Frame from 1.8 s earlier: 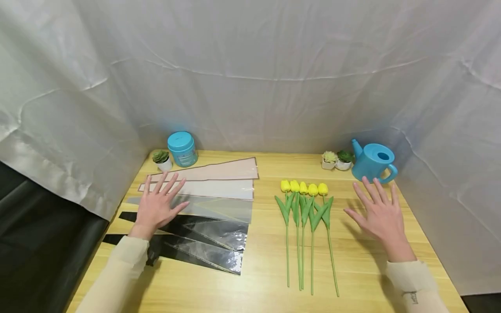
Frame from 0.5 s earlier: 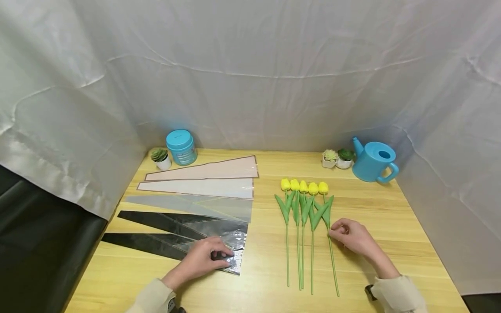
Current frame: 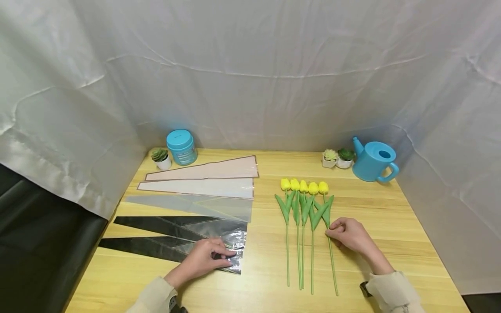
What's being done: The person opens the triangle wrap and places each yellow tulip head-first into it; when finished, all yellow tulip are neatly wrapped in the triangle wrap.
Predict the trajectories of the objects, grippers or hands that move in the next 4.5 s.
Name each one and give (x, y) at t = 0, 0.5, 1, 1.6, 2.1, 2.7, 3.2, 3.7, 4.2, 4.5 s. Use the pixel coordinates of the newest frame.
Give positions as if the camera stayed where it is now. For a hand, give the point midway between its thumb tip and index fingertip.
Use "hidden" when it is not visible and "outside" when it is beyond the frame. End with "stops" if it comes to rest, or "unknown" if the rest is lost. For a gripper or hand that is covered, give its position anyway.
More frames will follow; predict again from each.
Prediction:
left hand: (236, 259) (238, 258) (237, 259) (240, 259) (243, 256) (241, 255) (239, 246) (243, 252) (240, 242) (237, 239)

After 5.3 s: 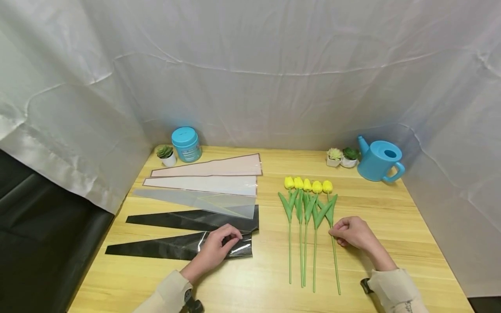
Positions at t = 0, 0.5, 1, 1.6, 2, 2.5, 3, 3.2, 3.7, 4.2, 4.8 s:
yellow tulip: (332, 226) (332, 226) (332, 226) (332, 226) (332, 227) (336, 227) (339, 224) (343, 222) (341, 216) (338, 212) (325, 214)
right hand: (333, 233) (333, 233) (333, 233) (333, 233) (333, 234) (338, 233) (340, 227) (342, 224) (342, 215) (339, 210) (326, 214)

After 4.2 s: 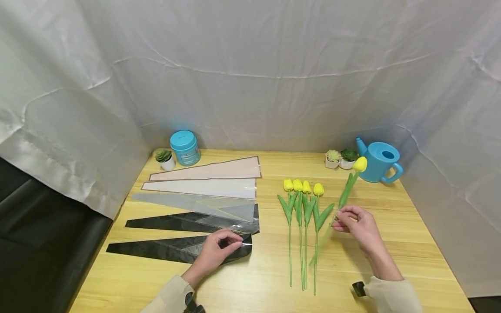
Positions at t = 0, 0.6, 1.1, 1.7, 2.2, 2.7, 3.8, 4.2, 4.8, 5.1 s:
black triangular flower wrap: (186, 250) (186, 250) (187, 250) (192, 250) (197, 249) (201, 248) stops
yellow tulip: (337, 214) (325, 215) (310, 220) (297, 223) (291, 227) (281, 230) (269, 232) (271, 234) stops
left hand: (244, 242) (243, 241) (244, 240) (249, 238) (255, 237) (258, 237) (264, 231) stops
right hand: (338, 212) (325, 216) (308, 221) (293, 226) (283, 231) (276, 233) (265, 237) (280, 230) (308, 219) (301, 224)

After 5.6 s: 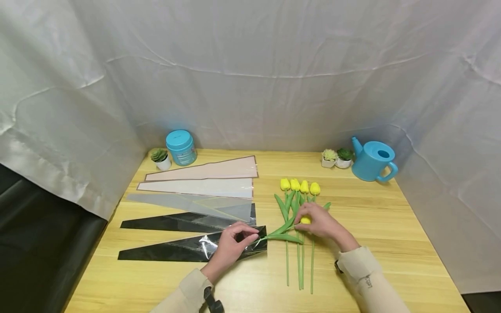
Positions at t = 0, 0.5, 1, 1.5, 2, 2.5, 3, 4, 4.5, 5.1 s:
black triangular flower wrap: (200, 249) (201, 248) (203, 248) (205, 247) (207, 246) stops
yellow tulip: (266, 237) (266, 236) (266, 235) (263, 236) (260, 238) (259, 237) (257, 237) (254, 238) stops
right hand: (296, 227) (298, 224) (296, 225) (291, 227) (283, 230) (276, 232) (275, 233) (276, 232) (274, 231) (284, 224)

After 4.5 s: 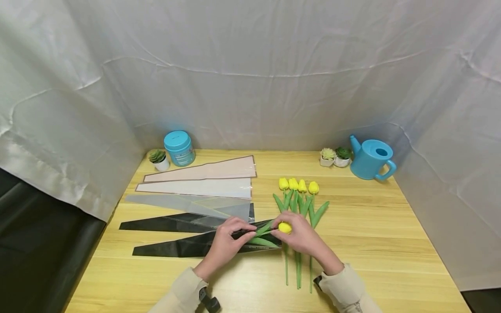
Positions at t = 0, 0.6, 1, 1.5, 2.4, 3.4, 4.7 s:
right hand: (272, 231) (282, 224) (284, 222) (281, 224) (277, 228) (275, 227) (270, 232)

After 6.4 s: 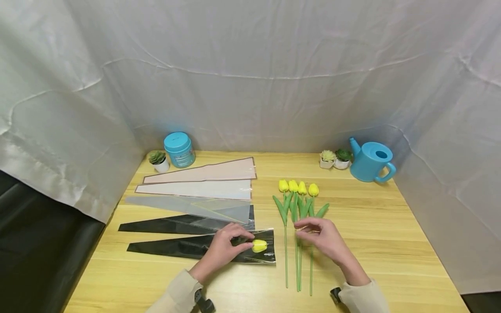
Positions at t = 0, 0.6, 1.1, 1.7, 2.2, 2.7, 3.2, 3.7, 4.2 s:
yellow tulip: (243, 249) (222, 249) stops
left hand: (255, 242) (246, 229) (243, 227) (246, 222) (250, 221) (250, 220) (249, 218) (247, 215) (246, 214)
right hand: (297, 230) (316, 228) (315, 233) (313, 237) stops

